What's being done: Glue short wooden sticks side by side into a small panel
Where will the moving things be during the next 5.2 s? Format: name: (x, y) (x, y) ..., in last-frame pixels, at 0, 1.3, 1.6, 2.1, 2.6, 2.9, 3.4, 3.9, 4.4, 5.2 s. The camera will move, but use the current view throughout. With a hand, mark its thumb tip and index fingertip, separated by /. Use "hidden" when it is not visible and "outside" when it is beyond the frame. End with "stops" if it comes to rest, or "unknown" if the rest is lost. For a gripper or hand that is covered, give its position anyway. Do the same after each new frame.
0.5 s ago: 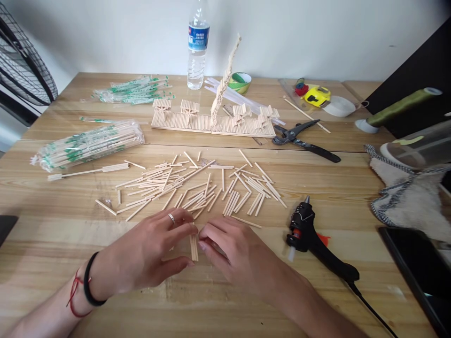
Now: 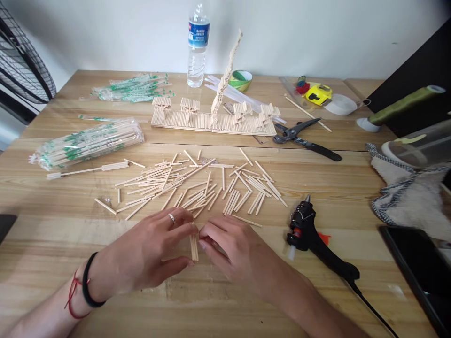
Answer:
small panel of glued wooden sticks: (194, 247) (194, 247) (194, 246) (192, 240) (189, 232) (181, 218) (184, 219) (190, 228) (198, 240) (196, 232)
left hand: (186, 251)/(201, 237) (187, 251)/(202, 236) (186, 251)/(202, 235) (180, 248)/(202, 223) (175, 239)/(200, 218) (172, 223)/(191, 208) (175, 222)/(190, 203) (184, 238)/(195, 210) (190, 252)/(208, 221) (184, 240)/(197, 212)
right hand: (203, 238)/(203, 249) (201, 239)/(202, 248) (201, 240)/(202, 249) (202, 235)/(204, 247) (209, 225)/(211, 234) (211, 226)/(212, 235) (206, 229)/(213, 245) (202, 238)/(199, 210) (186, 279)/(188, 201) (191, 256)/(196, 203)

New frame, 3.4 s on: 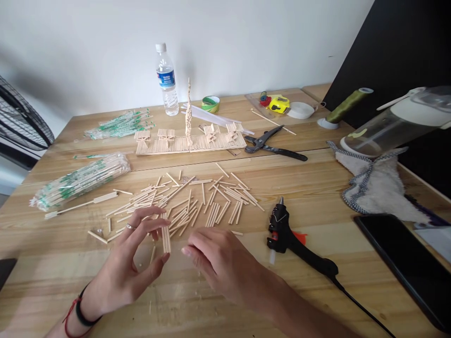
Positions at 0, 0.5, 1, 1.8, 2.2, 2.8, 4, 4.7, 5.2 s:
small panel of glued wooden sticks: (166, 239) (172, 248) (178, 258) (176, 251) (177, 245) (178, 246) (177, 251) (179, 254) (179, 254)
left hand: (159, 244)/(169, 224) (168, 258)/(174, 229) (174, 271)/(184, 239) (169, 260)/(177, 231) (170, 256)/(177, 229) (171, 257)/(179, 231) (171, 259)/(183, 234) (173, 264)/(188, 236) (173, 265)/(187, 239)
right hand: (186, 247)/(193, 261) (182, 256)/(176, 230) (169, 299)/(167, 222) (171, 274)/(173, 223) (172, 264)/(173, 222) (172, 265)/(173, 224) (169, 273)/(170, 229) (172, 272)/(169, 235) (172, 273)/(171, 234)

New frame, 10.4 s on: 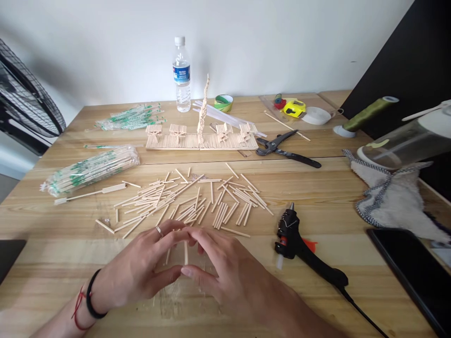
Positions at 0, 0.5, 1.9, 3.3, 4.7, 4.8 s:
small panel of glued wooden sticks: (186, 253) (186, 251) (170, 205) (140, 235) (152, 227) (158, 231)
left hand: (178, 261)/(194, 236) (179, 260)/(195, 238) (172, 219)/(169, 189) (131, 279)/(159, 205) (158, 254)/(164, 203) (163, 256)/(168, 207)
right hand: (181, 269)/(180, 238) (182, 267)/(179, 239) (194, 237)/(190, 222) (180, 247)/(176, 259) (184, 263)/(170, 260) (190, 265)/(176, 264)

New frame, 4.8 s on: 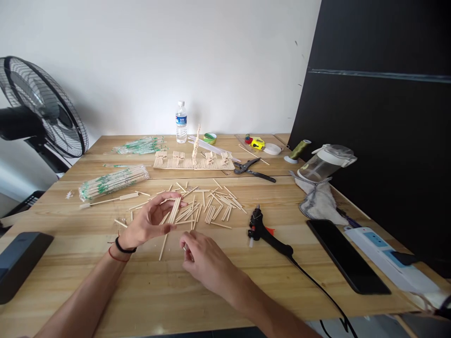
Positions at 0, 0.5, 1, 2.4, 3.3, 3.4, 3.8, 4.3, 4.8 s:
small panel of glued wooden sticks: (174, 211) (177, 258) (182, 260) (179, 261) stops
black hot glue gun: (266, 234) (266, 234) (266, 233) (218, 274) (214, 274) (214, 273) (214, 273) (215, 269) (214, 263)
left hand: (177, 227)/(180, 197) (175, 271)/(182, 239) (177, 273)/(187, 244) (176, 273)/(183, 248) (174, 272)/(182, 248) stops
right hand: (190, 252)/(180, 250) (237, 230)/(230, 226) (270, 242)/(265, 227) (209, 280)/(212, 288) (204, 277)/(212, 289) (205, 277)/(210, 287) (204, 277)/(207, 285) (205, 272)/(210, 283) (202, 266)/(200, 272)

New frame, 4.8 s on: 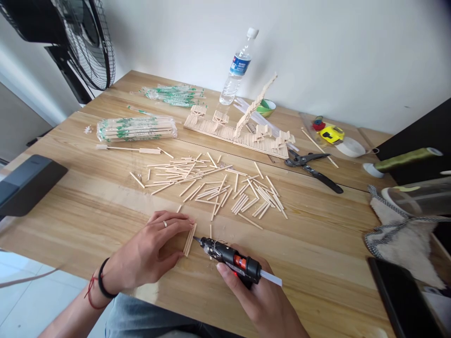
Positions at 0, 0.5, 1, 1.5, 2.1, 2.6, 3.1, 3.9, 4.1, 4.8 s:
small panel of glued wooden sticks: (190, 239) (190, 240) (190, 240) (190, 239) (190, 241) (197, 240) (204, 241) (207, 243) (206, 241) (207, 239)
black hot glue gun: (233, 261) (233, 256) (233, 251) (257, 254) (289, 252) (294, 260) stops
left hand: (180, 247)/(199, 227) (180, 247)/(199, 228) (180, 246)/(199, 225) (179, 246)/(196, 227) (182, 248)/(195, 235) (186, 247)/(200, 237) (191, 245)/(208, 235) (193, 246)/(214, 233) (195, 247)/(214, 233) (199, 245)/(216, 224)
right hand: (219, 260)/(212, 260) (220, 254)/(216, 261) (218, 249)/(220, 263) (241, 251)/(242, 265) (293, 259)/(295, 245) (222, 242)/(213, 235) (225, 246)/(215, 240) (220, 252)/(213, 235) (219, 254)/(213, 224) (213, 256)/(209, 219)

